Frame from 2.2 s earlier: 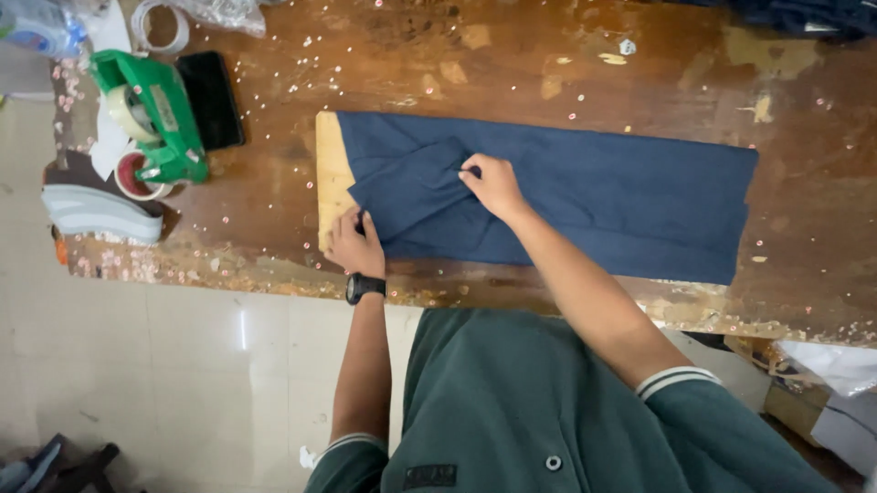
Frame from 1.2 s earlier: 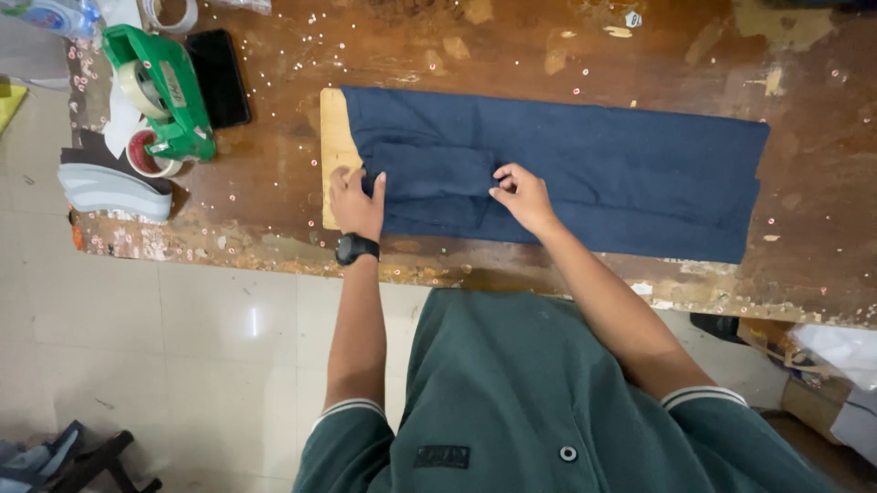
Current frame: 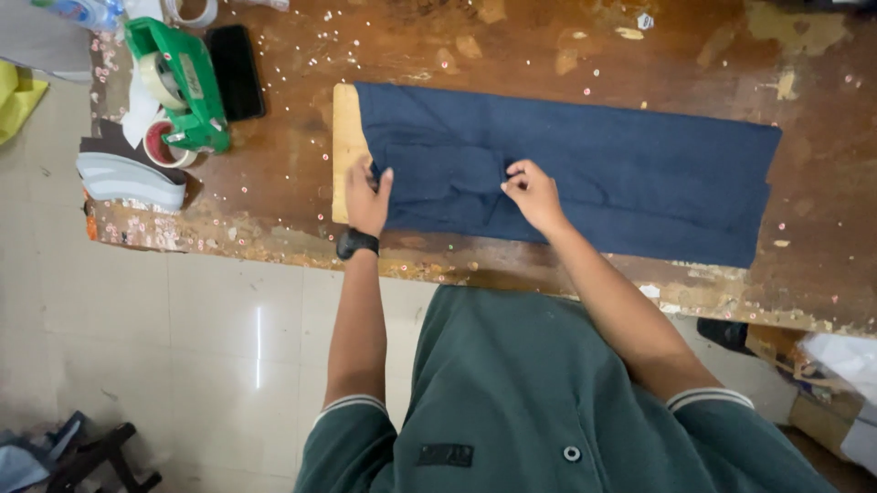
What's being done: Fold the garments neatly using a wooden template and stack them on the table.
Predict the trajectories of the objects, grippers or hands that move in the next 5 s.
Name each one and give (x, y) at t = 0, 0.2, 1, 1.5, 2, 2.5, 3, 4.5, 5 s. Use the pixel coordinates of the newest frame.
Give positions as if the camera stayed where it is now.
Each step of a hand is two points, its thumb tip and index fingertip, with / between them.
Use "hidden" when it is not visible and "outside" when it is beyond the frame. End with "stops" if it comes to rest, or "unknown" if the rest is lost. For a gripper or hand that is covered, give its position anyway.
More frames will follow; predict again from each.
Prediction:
navy shirt with patterned placket: (569, 171) (565, 173) (571, 177) (560, 177) (561, 175) (566, 168) (570, 188) (573, 213) (578, 210)
left hand: (387, 177)/(368, 163) (390, 186)/(384, 184) (383, 186)/(379, 176) (440, 183)/(435, 157) (482, 170)/(484, 142) (568, 170)/(563, 141) (734, 241)/(749, 215) (625, 281)/(588, 275) (661, 285)/(657, 259)
right hand: (503, 189)/(508, 175) (501, 193)/(505, 181) (509, 190)/(511, 181) (482, 199)/(473, 171) (493, 153)/(507, 114) (758, 169)/(800, 153) (738, 182)/(748, 148) (716, 197)/(696, 189) (714, 221)/(693, 217)

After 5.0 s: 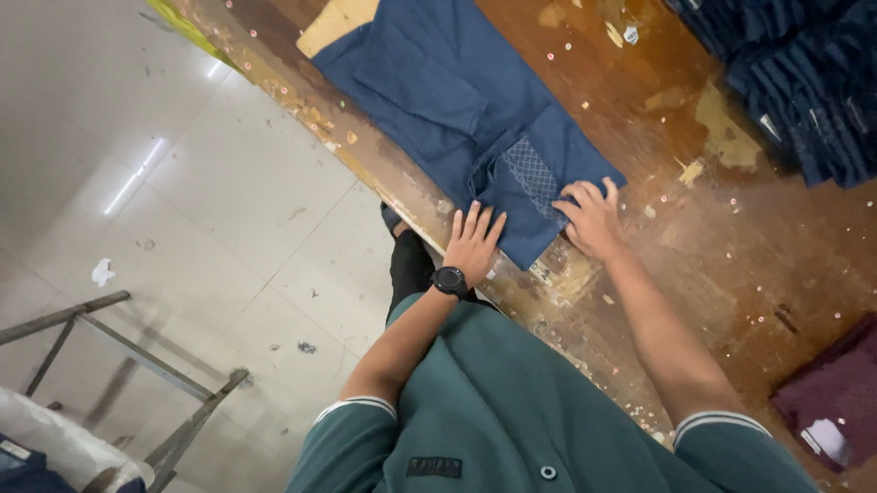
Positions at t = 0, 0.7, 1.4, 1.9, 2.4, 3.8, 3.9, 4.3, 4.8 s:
navy shirt with patterned placket: (473, 130) (395, 44) outside (376, 43) (376, 36) (387, 31) (384, 25) (379, 20) (366, 23)
wooden folding board: (336, 23) (336, 23) outside (405, 141) (402, 138) (437, 176) (447, 199) (592, 167) (616, 163)
left hand: (494, 249)/(504, 217) (315, 50)/(325, 54) (257, 21)/(248, 11) (314, 120)/(304, 109) (308, 95)/(311, 94) outside outside (299, 55)/(278, 39) (318, 70)/(305, 70)
right hand: (570, 222)/(557, 206) outside outside (462, 83)/(458, 64) (447, 62)/(458, 53) (436, 225)/(430, 226) (459, 263)/(453, 260) (561, 203)/(576, 212) (419, 30)/(446, 28)

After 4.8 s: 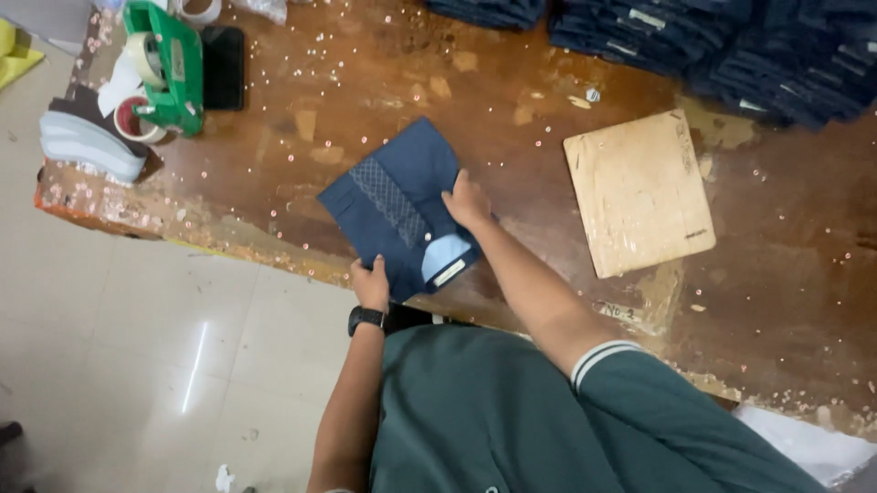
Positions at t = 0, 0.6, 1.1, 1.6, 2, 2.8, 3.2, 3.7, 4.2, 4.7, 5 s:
navy shirt with patterned placket: (400, 205) (505, 208) (788, 171) outside outside outside hidden hidden hidden hidden hidden
left hand: (378, 256)/(365, 259) (460, 215)/(454, 192) (721, 173)/(721, 139) outside outside (603, 283)/(595, 259) (479, 394)/(461, 371) outside outside outside outside
right hand: (445, 193)/(462, 178) (545, 217)/(545, 214) (835, 196)/(830, 189) outside outside (610, 286)/(598, 264) (471, 377)/(459, 359) outside outside outside outside

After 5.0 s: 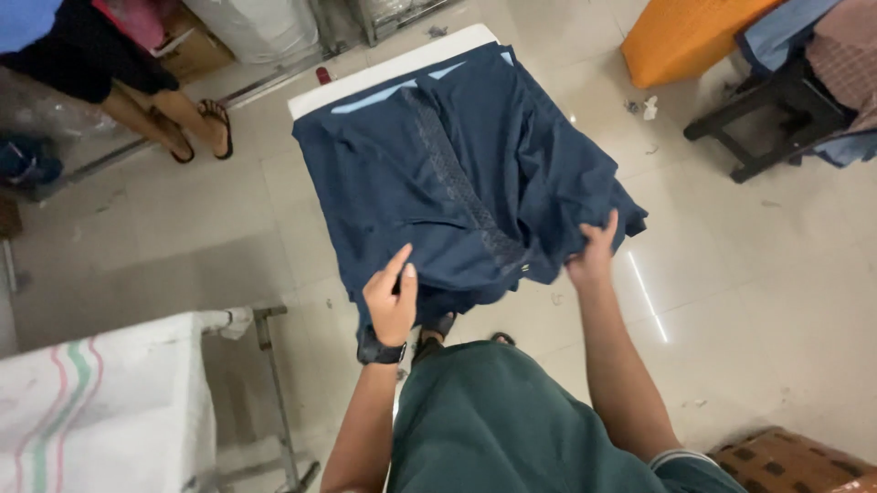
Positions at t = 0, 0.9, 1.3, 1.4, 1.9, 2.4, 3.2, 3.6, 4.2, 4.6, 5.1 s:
navy shirt with patterned placket: (459, 185) outside outside outside outside outside outside outside outside outside outside
left hand: (409, 269)/(411, 250) outside outside outside outside outside outside outside outside outside outside
right hand: (582, 224)/(612, 210) outside outside outside outside outside outside outside outside outside outside

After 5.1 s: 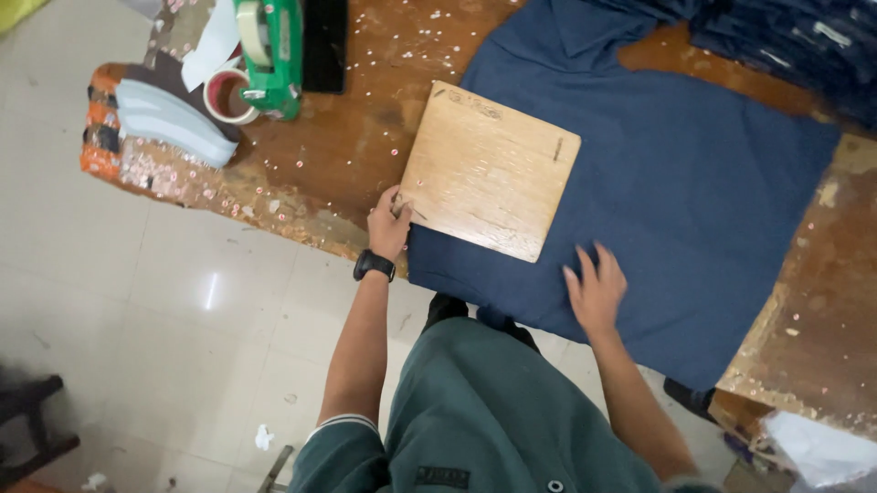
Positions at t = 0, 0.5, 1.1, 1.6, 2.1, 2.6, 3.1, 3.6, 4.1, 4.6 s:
wooden folding board: (489, 170) (423, 151) stops
navy shirt with patterned placket: (623, 199) (623, 199) (623, 228) (636, 180) (631, 174) (628, 178) (612, 210) (602, 213) (605, 210) (576, 204)
left hand: (407, 206)/(399, 188) (394, 229)/(372, 217) (439, 323)/(437, 324) (501, 158)/(487, 137) (561, 168)/(557, 158) (555, 8)/outside (496, 163)/(482, 133) (567, 190)/(566, 170) (590, 198)/(587, 173) (725, 289)/(742, 259)
right hand: (571, 268)/(582, 249) (677, 381)/(691, 383) (702, 387)/(691, 385) (762, 287)/(776, 289) (750, 259)/(777, 260) (795, 112)/(798, 78) (763, 278)/(767, 262) (707, 292)/(721, 279) (706, 290)/(722, 276) (781, 270)/(793, 256)

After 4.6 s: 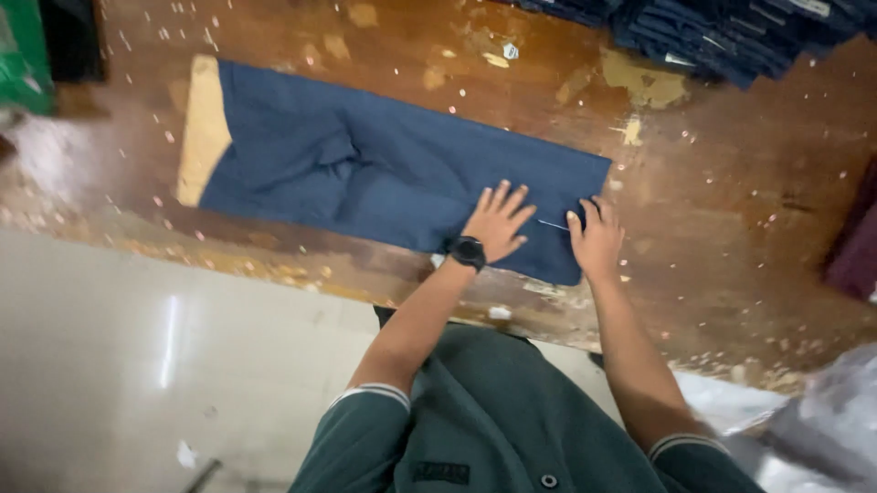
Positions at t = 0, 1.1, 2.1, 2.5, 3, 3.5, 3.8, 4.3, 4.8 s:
wooden folding board: (203, 131) (203, 131) (203, 131) (203, 131) (204, 124) (180, 121) (296, 200) (326, 196) (334, 189)
navy shirt with patterned placket: (404, 171) (359, 182) (334, 173) (246, 162) (241, 143) (81, 104) (189, 159) (229, 156) (239, 149)
left hand: (522, 240)/(531, 207) (439, 248)/(427, 245) (440, 255)/(437, 245) (191, 194)/(213, 201) (197, 197)/(199, 208) (91, 238)/(75, 236) (228, 262)/(211, 249) (227, 242)/(230, 241) (251, 235)/(249, 234)
right hand: (570, 213)/(582, 198) (474, 152)/(470, 133) (448, 193)/(445, 191) (195, 131)/(210, 129) (215, 66)/(221, 46) (166, 60)/(138, 33) (294, 119)/(259, 114) (316, 131)/(327, 118) (319, 121)/(329, 112)

